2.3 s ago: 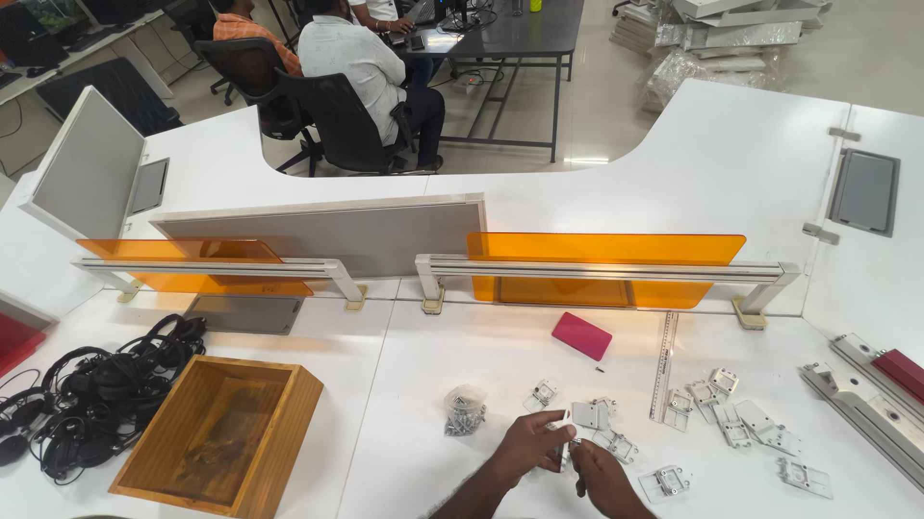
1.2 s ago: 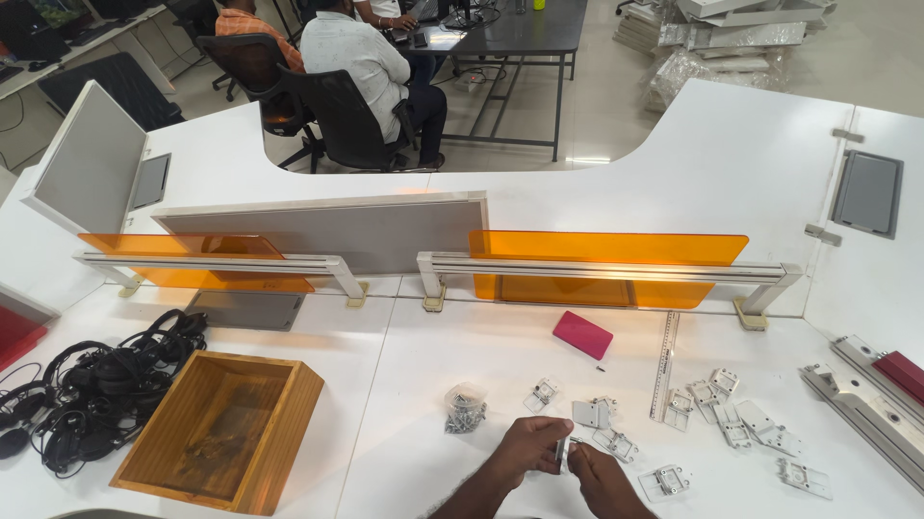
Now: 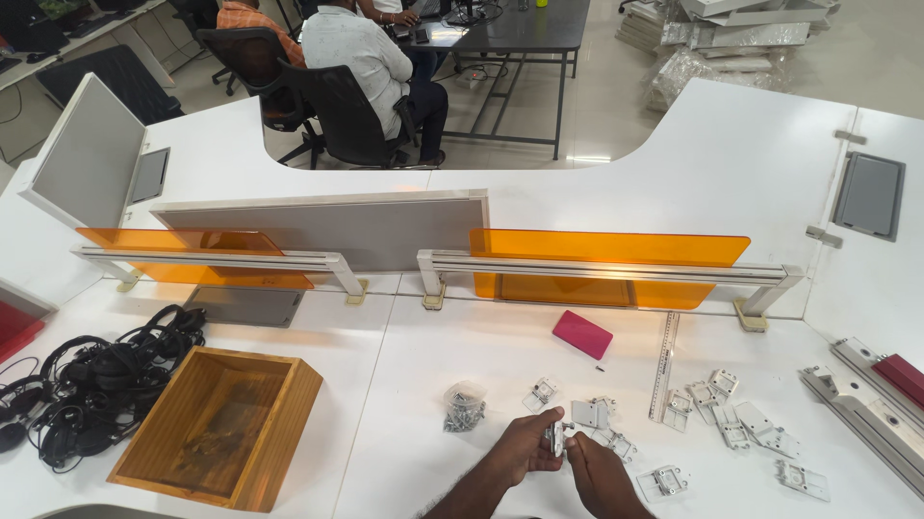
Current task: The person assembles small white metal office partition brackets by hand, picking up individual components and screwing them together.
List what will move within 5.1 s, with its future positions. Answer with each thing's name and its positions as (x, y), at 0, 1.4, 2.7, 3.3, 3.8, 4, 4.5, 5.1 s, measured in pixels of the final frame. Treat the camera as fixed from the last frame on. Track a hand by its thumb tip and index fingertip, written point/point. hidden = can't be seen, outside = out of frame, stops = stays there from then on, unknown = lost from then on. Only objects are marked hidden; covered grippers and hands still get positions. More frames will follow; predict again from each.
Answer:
left hand: (558, 410)/(561, 433) (555, 407)/(557, 424) (559, 413)/(562, 431) (575, 428)/(567, 413) (558, 414)/(563, 433) (564, 415)/(568, 420) (572, 429)/(565, 411) (564, 414)/(567, 423)

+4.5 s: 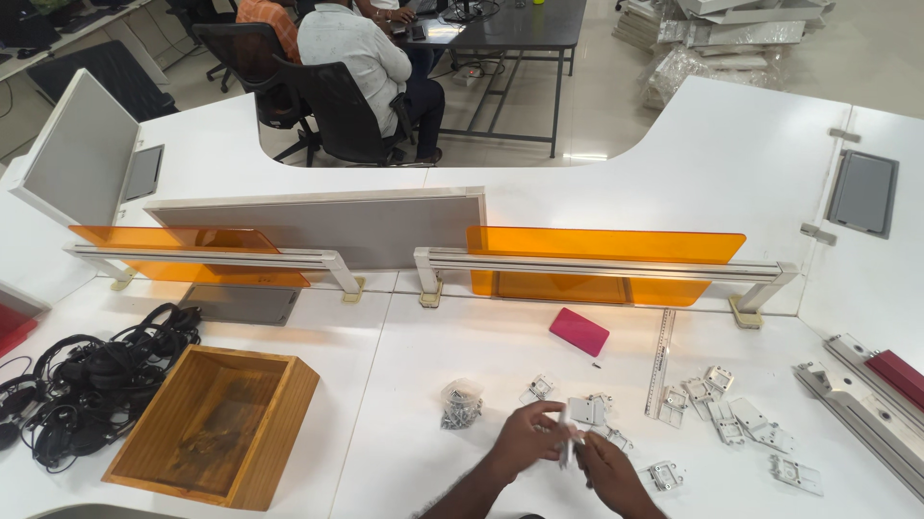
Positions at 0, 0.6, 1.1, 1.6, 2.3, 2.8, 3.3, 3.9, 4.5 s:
white metal bracket: (566, 437) (562, 443) (567, 435) (557, 438) (575, 451) (550, 440) (568, 436) (547, 434) (561, 442)
left hand: (571, 429)/(564, 410) (562, 413)/(565, 423) (573, 429)/(565, 411) (556, 410)/(564, 433) (579, 483)/(598, 435) (548, 411)/(554, 429) (573, 439)/(570, 406) (545, 406)/(555, 428) (560, 415)/(557, 419)
right hand: (583, 441)/(578, 456) (578, 440)/(575, 462) (578, 442)/(566, 454) (572, 451)/(573, 452) (587, 451)/(577, 456) (565, 458)/(562, 445) (577, 434)/(567, 450) (563, 452)/(561, 438) (573, 437)/(573, 458)

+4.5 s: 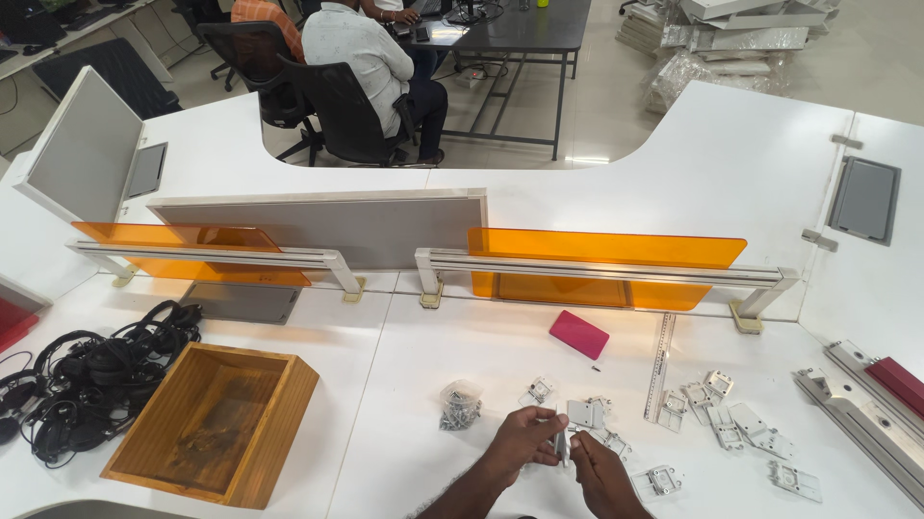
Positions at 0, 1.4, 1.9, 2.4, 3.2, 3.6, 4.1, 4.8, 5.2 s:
white metal bracket: (562, 444) (608, 471) stops
white metal bracket: (671, 411) (671, 411) (671, 411) (671, 411) (657, 413) (619, 432) stops
white metal bracket: (794, 480) (794, 480) (794, 480) (794, 480) (794, 480) (794, 480) (803, 470) (693, 500) (664, 498)
left hand: (561, 417)/(558, 421) (533, 472)/(530, 467) (533, 477)/(527, 472) (536, 486)/(528, 479) (533, 501)/(524, 496) (538, 498)/(530, 493) (539, 481)/(531, 476) (549, 489)/(542, 481) (540, 486)/(533, 481)
right hand: (574, 439)/(574, 460) (619, 472)/(615, 491) (660, 481)/(657, 485) (674, 433)/(685, 418) (657, 421)/(658, 415) (625, 443)/(625, 425) (738, 479)/(767, 455) (679, 513)/(697, 490) (654, 507)/(678, 492)

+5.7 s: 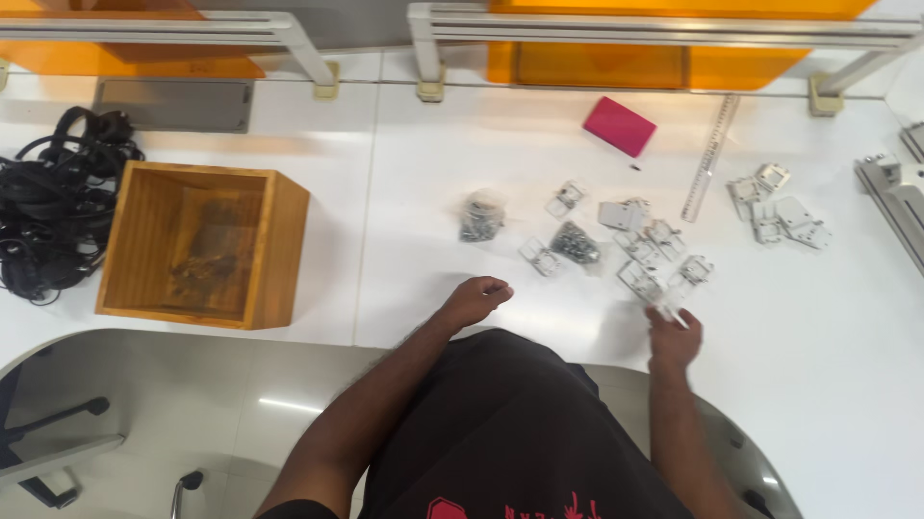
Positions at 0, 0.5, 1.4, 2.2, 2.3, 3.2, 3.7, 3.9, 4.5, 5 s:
white metal bracket: (668, 311) (405, 259) (350, 266) (354, 258) (355, 258) (369, 255) (368, 254) (368, 251) (329, 309) (366, 248)
small silver screw: hidden hidden hidden hidden hidden (409, 187) (409, 187) (409, 187) (422, 172) (434, 191)
left hand: (511, 292)/(506, 289) (422, 264)/(438, 265) (373, 271)/(384, 265) (382, 243)/(392, 243) (382, 243)/(393, 243) (381, 244)/(403, 243) (372, 253)/(394, 250) (371, 254)/(392, 250) (327, 319)/(347, 310) (365, 254)/(389, 248)
right hand: (647, 310)/(678, 312) (424, 282)/(444, 257) (471, 231)/(476, 230) (449, 237)/(455, 234) (451, 239)/(457, 235) (497, 192)/(489, 195) (522, 232)/(514, 223) (518, 222)/(511, 219) (467, 208)/(469, 200) (507, 212)/(506, 212)

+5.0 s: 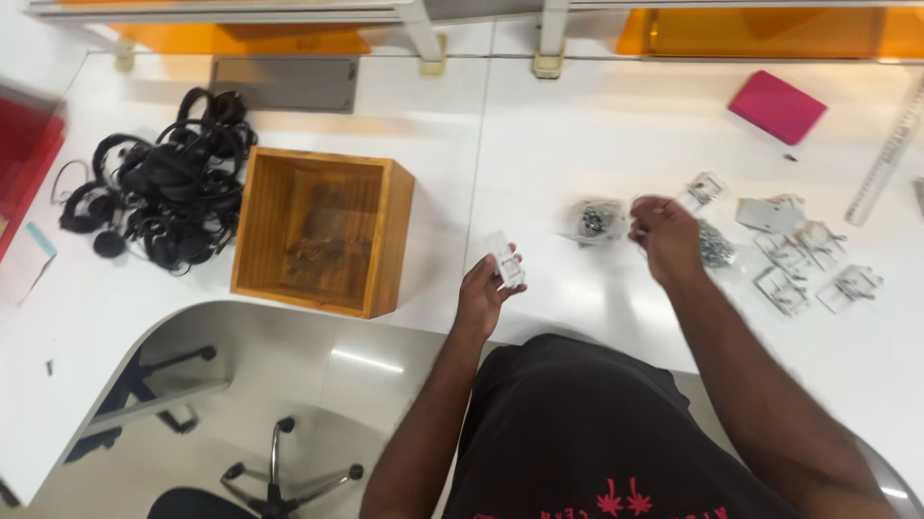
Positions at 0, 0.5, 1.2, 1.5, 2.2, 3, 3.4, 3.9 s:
white metal bracket: (504, 259) (598, 267) (593, 272) (597, 279) stops
small silver screw: (634, 219) (720, 339) (715, 382) (709, 395) (705, 415) (674, 404) (662, 398) (657, 405)
left hand: (487, 258)/(507, 249) (582, 256)/(609, 252) (583, 262)/(597, 264) (582, 257)/(598, 279) (589, 263)/(600, 280) (582, 258)/(603, 270) (590, 266)/(607, 276) (591, 262)/(605, 274)
right hand: (639, 208)/(636, 208) (613, 281)/(612, 271) (614, 297)/(614, 278) (614, 297)/(616, 281) (612, 298)/(625, 287) (621, 290)/(633, 272) (615, 287)/(626, 292) (616, 297)/(623, 278)

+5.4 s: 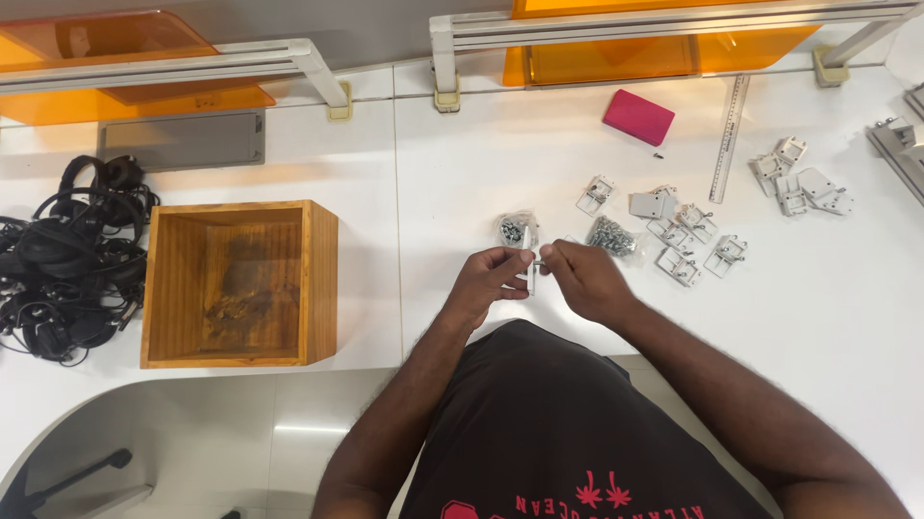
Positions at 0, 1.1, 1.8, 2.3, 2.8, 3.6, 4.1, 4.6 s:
white metal bracket: (530, 265) (536, 258) (536, 257) (526, 249) (524, 247) (525, 253) (534, 245) (527, 259)
left hand: (524, 252)/(530, 263) (535, 252)/(537, 258) (536, 245)/(535, 257) (522, 239)/(524, 259) (524, 241)/(521, 250) (519, 240)/(521, 262) (541, 268)/(533, 244) (526, 252)/(525, 265)
right hand: (545, 250)/(545, 268) (553, 254)/(550, 267) (550, 266)/(554, 256) (537, 273)/(542, 248) (544, 257)/(543, 256) (542, 267)/(548, 249) (551, 251)/(552, 279) (542, 270)/(544, 257)

